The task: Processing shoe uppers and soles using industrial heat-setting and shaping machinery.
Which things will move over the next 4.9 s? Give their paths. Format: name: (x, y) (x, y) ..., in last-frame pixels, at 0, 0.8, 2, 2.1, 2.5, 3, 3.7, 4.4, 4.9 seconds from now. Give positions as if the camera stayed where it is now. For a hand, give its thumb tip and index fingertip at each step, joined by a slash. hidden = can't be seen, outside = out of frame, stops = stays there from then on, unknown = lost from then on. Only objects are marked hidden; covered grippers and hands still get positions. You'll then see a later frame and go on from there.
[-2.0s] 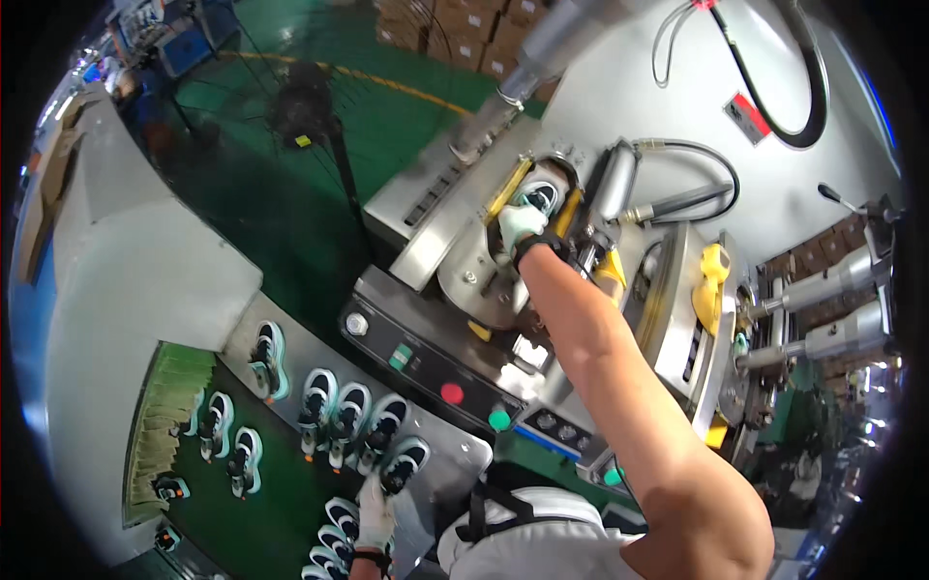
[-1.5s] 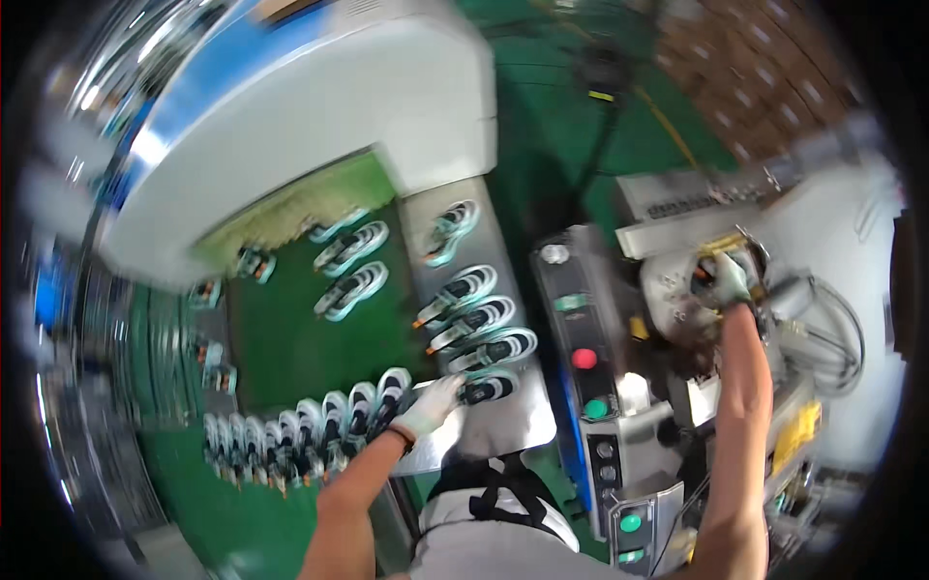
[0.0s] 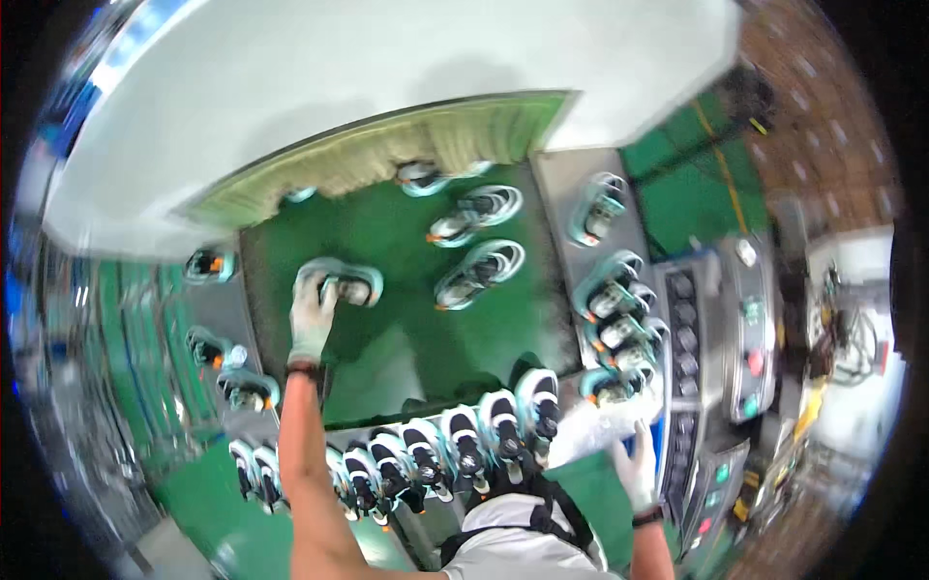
black and turquoise sneaker: (615, 386) (615, 386) (615, 386) (615, 386) (615, 386) (615, 386) (644, 414) outside outside
black and turquoise sneaker: (341, 284) (727, 525) (769, 458) (761, 439) (766, 444) hidden hidden hidden hidden
black and turquoise sneaker: (802, 463) (802, 463) (755, 478) (725, 478) (657, 394) (657, 399) (669, 456) outside outside
left hand: (326, 289)/(319, 276) (746, 496)/(775, 484) (748, 461)/(759, 435) (712, 462)/(724, 433) (620, 406)/(636, 376) (628, 411)/(635, 383) (627, 431)/(626, 400) outside outside
right hand: (615, 447)/(632, 421) (711, 515)/(707, 494) (774, 464)/(772, 461) (768, 433)/(766, 438) (768, 441)/(767, 440) (671, 447)/(705, 429) (650, 459)/(656, 449) outside outside

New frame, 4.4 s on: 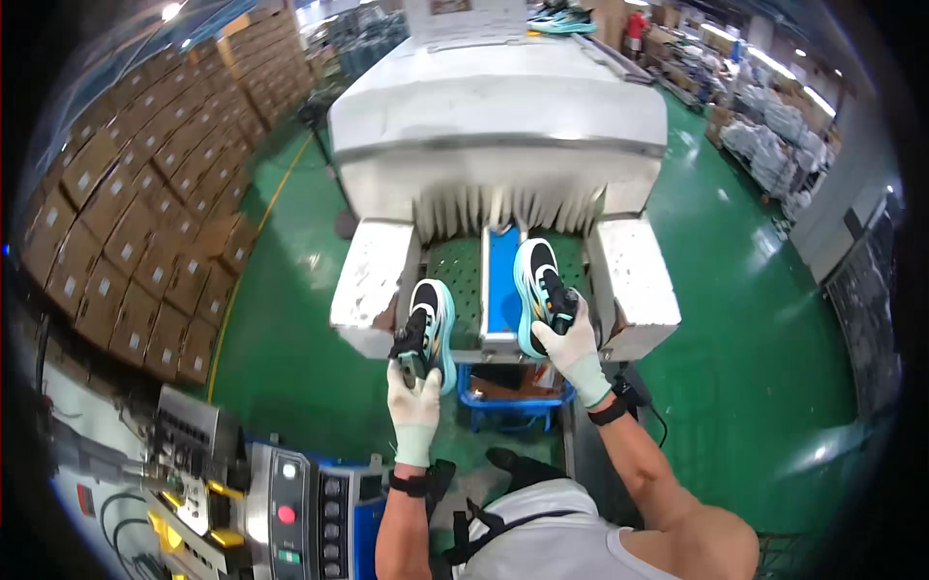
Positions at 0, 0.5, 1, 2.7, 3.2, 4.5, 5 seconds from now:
black and turquoise sneaker: (427, 333) (439, 263) hidden hidden hidden hidden hidden
black and turquoise sneaker: (544, 296) (535, 242) hidden hidden hidden hidden hidden
left hand: (433, 373)/(402, 352) (445, 315)/(417, 286) outside outside outside outside outside
right hand: (535, 326)/(562, 293) (520, 262)/(545, 229) (432, 495)/(421, 485) outside outside outside outside

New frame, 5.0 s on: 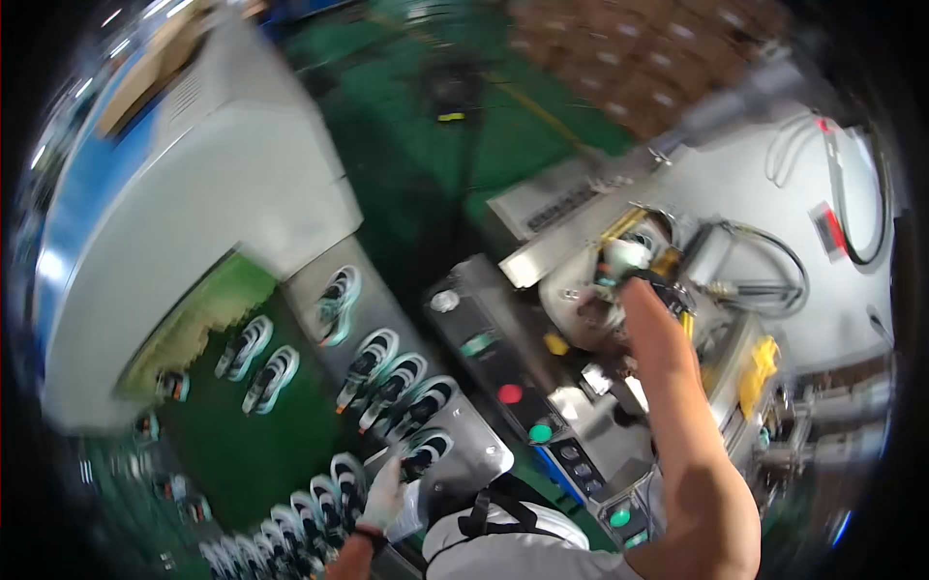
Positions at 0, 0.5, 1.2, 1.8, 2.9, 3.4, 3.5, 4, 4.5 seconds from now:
black and turquoise sneaker: (765, 461) (765, 461) (765, 461) (765, 461) (765, 461) (723, 436) (728, 450) (610, 555) (458, 473)
black and turquoise sneaker: (173, 386) (173, 386) (173, 386) (202, 400) outside outside outside (718, 442) (732, 440)
left hand: (407, 482)/(401, 455) (429, 464)/(422, 442) (207, 378)/(188, 379) (209, 392)/(209, 386) (689, 526)/(710, 499) (713, 434)/(716, 414) (721, 435)/(715, 428) (534, 527)/(542, 509) (453, 482)/(438, 455)
right hand: (614, 261)/(620, 256) (607, 294)/(632, 265) (563, 470)/(580, 440) (532, 507)/(554, 487) outside outside outside (715, 431)/(719, 437) (724, 454)/(745, 446)

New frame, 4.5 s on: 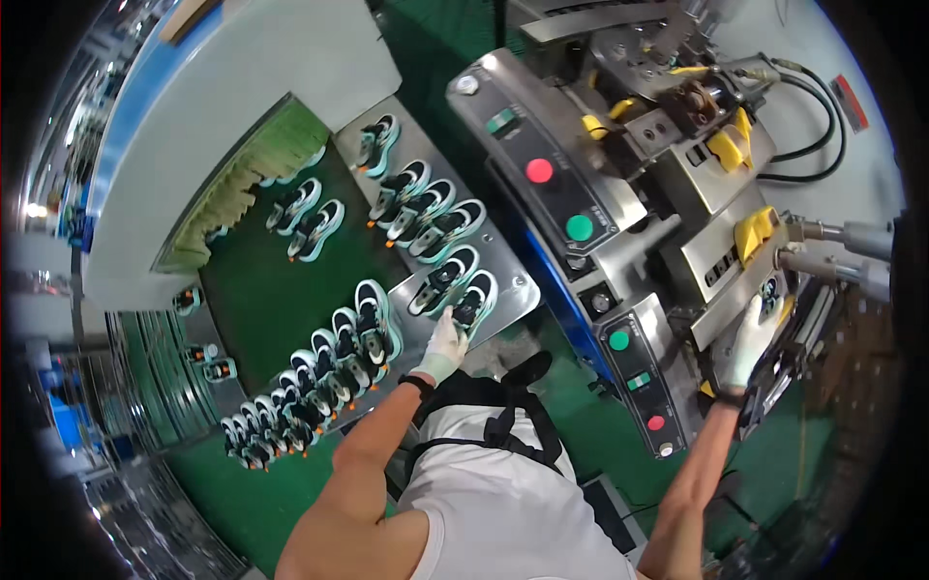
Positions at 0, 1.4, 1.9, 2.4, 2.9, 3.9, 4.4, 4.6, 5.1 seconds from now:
black and turquoise sneaker: (443, 281) (586, 505) outside outside stops
black and turquoise sneaker: (473, 304) (569, 538) outside hidden hidden hidden hidden outside outside
black and turquoise sneaker: (219, 371) (219, 371) (219, 371) (219, 371) (219, 371) (450, 326) (549, 421) (554, 453) (571, 552)
black and turquoise sneaker: (376, 322) (376, 322) (376, 322) (376, 322) (376, 322) (376, 322) (409, 316) (495, 384) outside
left hand: (474, 332)/(460, 303) (554, 504)/(581, 484) outside (524, 396)/(530, 379) (263, 375)/(244, 382) (380, 340)/(360, 301) (420, 330)/(407, 314) (484, 392)/(485, 364) (589, 577)/(622, 569)
right hand: (764, 311)/(786, 305) (562, 535)/(571, 532) outside (600, 494)/(610, 485) (530, 403)/(540, 394) (423, 345)/(438, 326) (534, 436)/(545, 423) (538, 473)/(554, 462) outside

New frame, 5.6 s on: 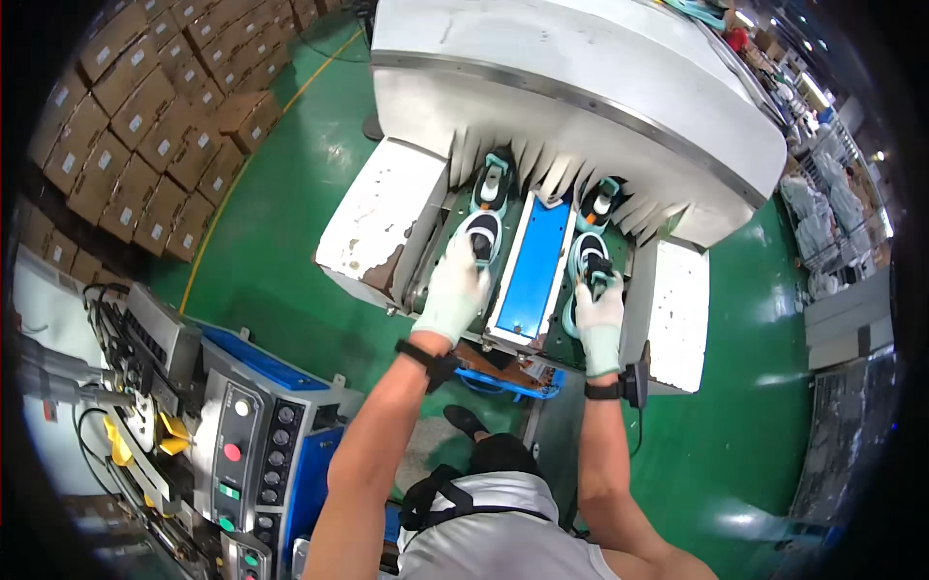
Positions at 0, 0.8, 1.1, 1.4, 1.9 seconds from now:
left hand: (481, 268)/(465, 233) outside outside outside outside
right hand: (580, 286)/(612, 271) (339, 513)/(318, 495) (363, 525)/(350, 514) (340, 500)/(327, 485) outside

